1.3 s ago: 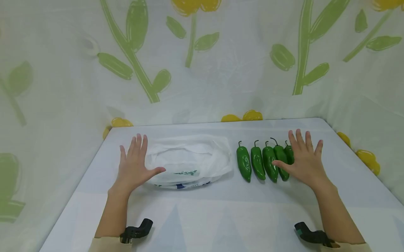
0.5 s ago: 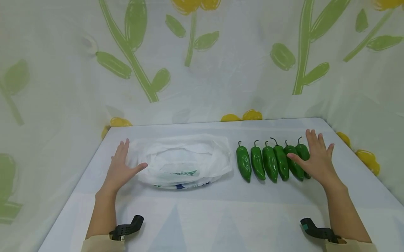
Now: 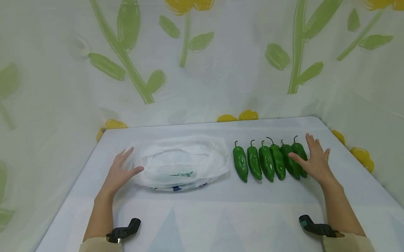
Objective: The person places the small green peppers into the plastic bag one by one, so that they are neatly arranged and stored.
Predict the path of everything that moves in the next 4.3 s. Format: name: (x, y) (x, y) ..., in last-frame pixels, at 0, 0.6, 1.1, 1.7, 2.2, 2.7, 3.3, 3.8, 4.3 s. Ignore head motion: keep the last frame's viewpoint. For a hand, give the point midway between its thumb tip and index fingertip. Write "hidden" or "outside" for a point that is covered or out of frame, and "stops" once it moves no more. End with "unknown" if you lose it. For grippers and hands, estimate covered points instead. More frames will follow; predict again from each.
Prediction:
small green pepper: (301, 157) (301, 157) (303, 157) (306, 157) (307, 153) (295, 145) (271, 136) (246, 133) (218, 135)
left hand: (135, 158) (137, 163) (138, 164) (138, 165) (138, 166) (138, 166) (139, 170) stops
right hand: (299, 144) (302, 148) (305, 149) (306, 153) (308, 150) (295, 142) (269, 134) (244, 131) (216, 136)

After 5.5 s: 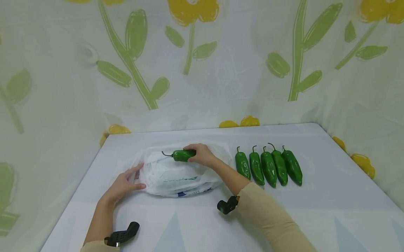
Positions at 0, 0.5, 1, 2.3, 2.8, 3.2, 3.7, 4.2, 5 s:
right hand: (184, 156) (183, 155) (183, 152) (198, 139) (211, 137) (223, 136) (239, 136) (256, 136) (282, 141)

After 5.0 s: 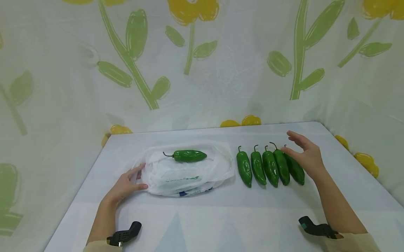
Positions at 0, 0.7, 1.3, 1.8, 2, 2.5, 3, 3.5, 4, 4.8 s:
small green pepper: (295, 167) (295, 167) (295, 167) (295, 166) (295, 165) (297, 165) (299, 160) (293, 153) (284, 148) (266, 146)
right hand: (284, 140) (296, 148) (296, 154) (294, 157) (294, 158) (295, 158) (297, 154) (292, 148) (283, 145) (263, 144)

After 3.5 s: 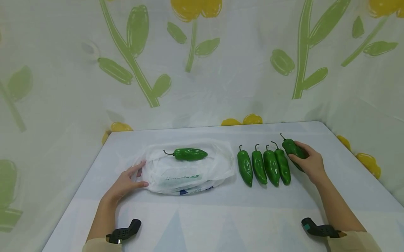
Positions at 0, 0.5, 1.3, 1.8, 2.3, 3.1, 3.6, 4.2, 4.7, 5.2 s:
small green pepper: (295, 153) (286, 148) (268, 145) (256, 148) (241, 148) (214, 149) (197, 155) (187, 160) stops
right hand: (293, 148) (284, 145) (264, 143) (252, 146) (236, 147) (210, 150) (194, 155) (183, 161) stops

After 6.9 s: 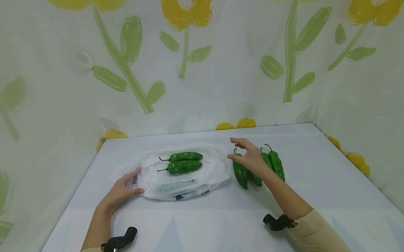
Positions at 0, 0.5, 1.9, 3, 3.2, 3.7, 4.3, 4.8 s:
small green pepper: (276, 167) (276, 167) (276, 167) (281, 164) (282, 164) (280, 158) (259, 149) (237, 146)
right hand: (228, 149) (245, 146) (277, 155) (279, 158) (279, 158) (277, 152) (255, 146) (232, 145)

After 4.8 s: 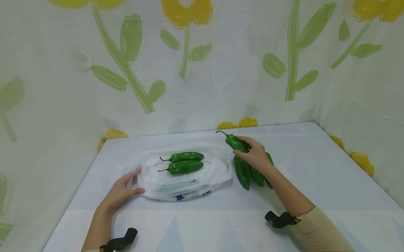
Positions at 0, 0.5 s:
small green pepper: (239, 146) (214, 148)
right hand: (234, 144) (208, 149)

